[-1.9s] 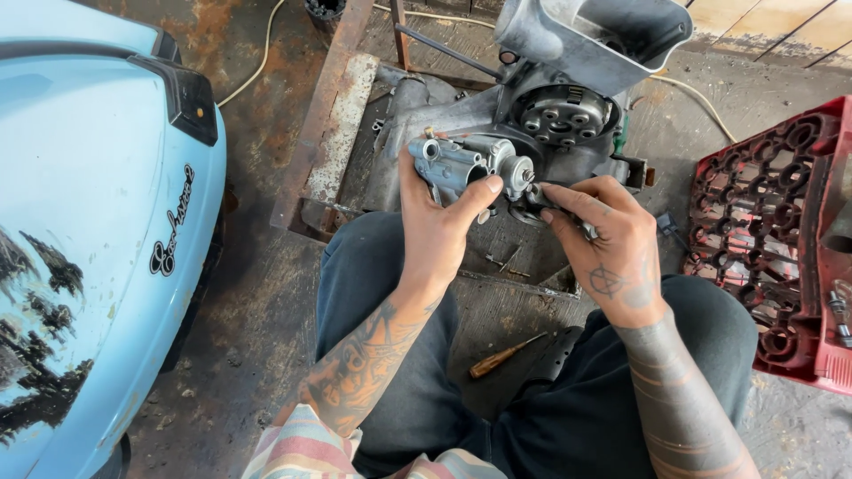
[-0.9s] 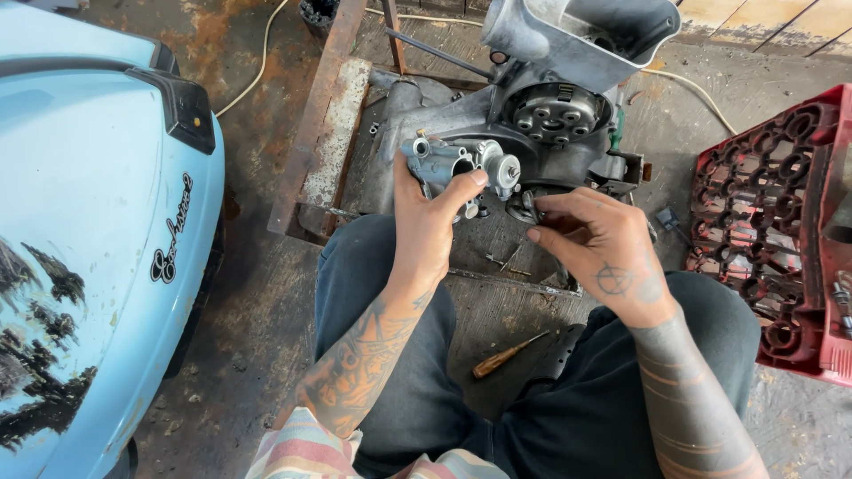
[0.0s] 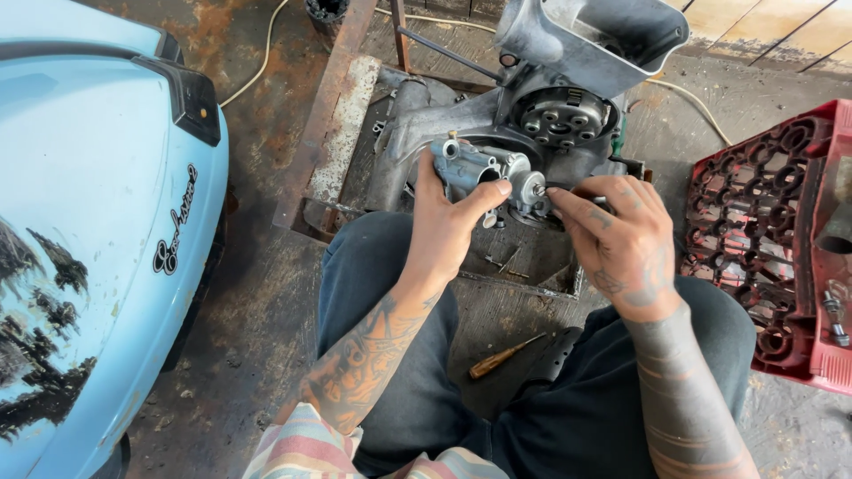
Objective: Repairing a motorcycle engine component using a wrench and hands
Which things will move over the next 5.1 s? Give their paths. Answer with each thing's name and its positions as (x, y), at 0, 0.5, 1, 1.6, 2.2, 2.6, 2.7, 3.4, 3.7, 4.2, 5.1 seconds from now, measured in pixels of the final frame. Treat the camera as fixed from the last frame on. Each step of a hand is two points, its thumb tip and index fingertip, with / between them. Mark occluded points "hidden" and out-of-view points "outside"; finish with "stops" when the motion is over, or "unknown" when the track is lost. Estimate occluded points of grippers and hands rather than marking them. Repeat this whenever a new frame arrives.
small steel wrench: (592, 200) (587, 221) (535, 224) (579, 191) (537, 222) (532, 247) (565, 224) (535, 223) (532, 248) (563, 202) (564, 218)
left hand: (509, 185)/(470, 154) (491, 173)/(455, 142) (503, 176)/(453, 146) (483, 177)/(465, 147) (498, 174)/(454, 147) (515, 188)/(459, 144) (508, 187)/(459, 147) (501, 181)/(456, 143) (519, 192)/(457, 138) (502, 178)/(463, 142) (518, 184)/(478, 157)
right hand: (560, 200)/(550, 189) (559, 214)/(556, 189) (530, 220)/(537, 195) (583, 197)/(580, 174) (532, 228)/(539, 200) (525, 226)/(536, 208) (535, 215)/(541, 195) (532, 226)/(537, 207) (527, 229)/(535, 212) (552, 200)/(551, 185) (546, 209)/(548, 199)

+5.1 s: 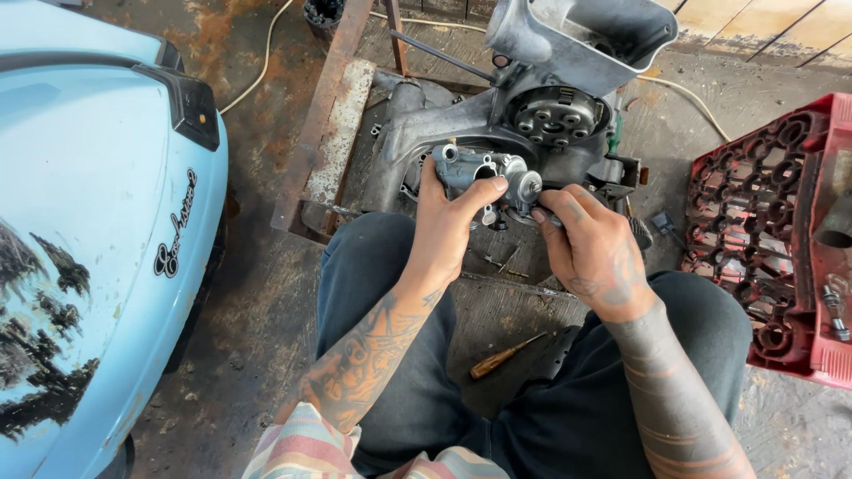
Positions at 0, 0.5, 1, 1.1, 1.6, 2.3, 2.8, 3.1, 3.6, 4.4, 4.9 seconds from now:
small steel wrench: (554, 217) (560, 224) (572, 230) (572, 230) (568, 234) (577, 232) (573, 236) (581, 233) (587, 233) (576, 233) (576, 231)
right hand: (536, 208)/(537, 199) (538, 206)/(541, 198) (544, 207)/(550, 201) (543, 207)/(550, 200) (545, 213)/(549, 202) (542, 215)/(550, 205) (547, 215)/(549, 202) (551, 214)/(551, 207) stops

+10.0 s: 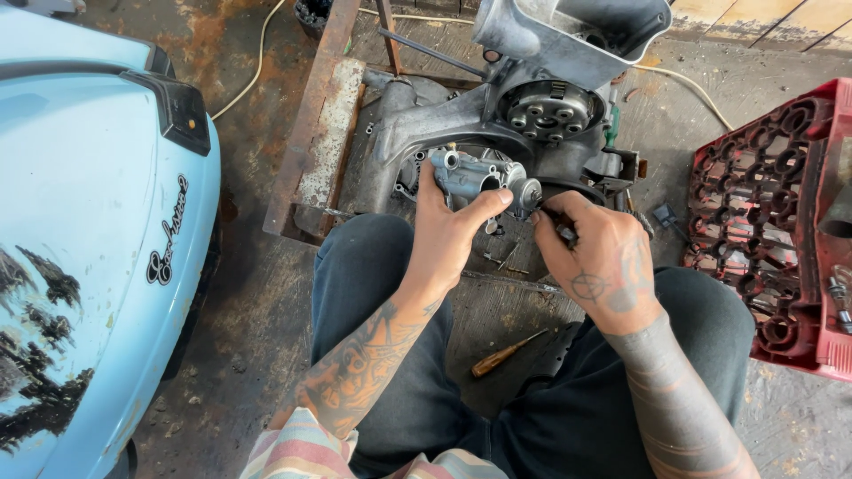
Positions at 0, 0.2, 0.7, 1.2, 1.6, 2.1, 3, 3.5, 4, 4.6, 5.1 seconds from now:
grey metal carburetor: (485, 180) (484, 180) (481, 179) (465, 176) (454, 173) (287, 183) (241, 250) (261, 253) (303, 217) (221, 301) hidden
small steel wrench: (566, 233) (565, 237) (576, 237) (629, 219) (553, 231) hidden hidden hidden hidden hidden hidden
small metal screw: hidden hidden (542, 208) (560, 213) (515, 224) (455, 229) hidden hidden hidden hidden hidden
round metal cover holding small parts: hidden hidden hidden hidden hidden (391, 129) (391, 129) (391, 129) (391, 129) (391, 129) (418, 217)
left hand: (514, 196)/(469, 162) (515, 195)/(468, 162) (512, 193)/(466, 160) (483, 180)/(444, 151) (456, 173)/(425, 136) (267, 198)/(262, 160) (206, 251)/(231, 219) (233, 248)/(255, 227) (276, 217)/(291, 203) (138, 341)/(182, 308) unknown
right hand: (545, 219)/(548, 209) (548, 220)/(549, 206) (553, 216)/(555, 204) (573, 211)/(566, 206) (526, 231)/(527, 221) (469, 238)/(473, 231) (458, 268)/(457, 266) (427, 309)/(427, 305) (492, 326)/(493, 326) (532, 262)/(535, 272) (551, 261)/(551, 269)

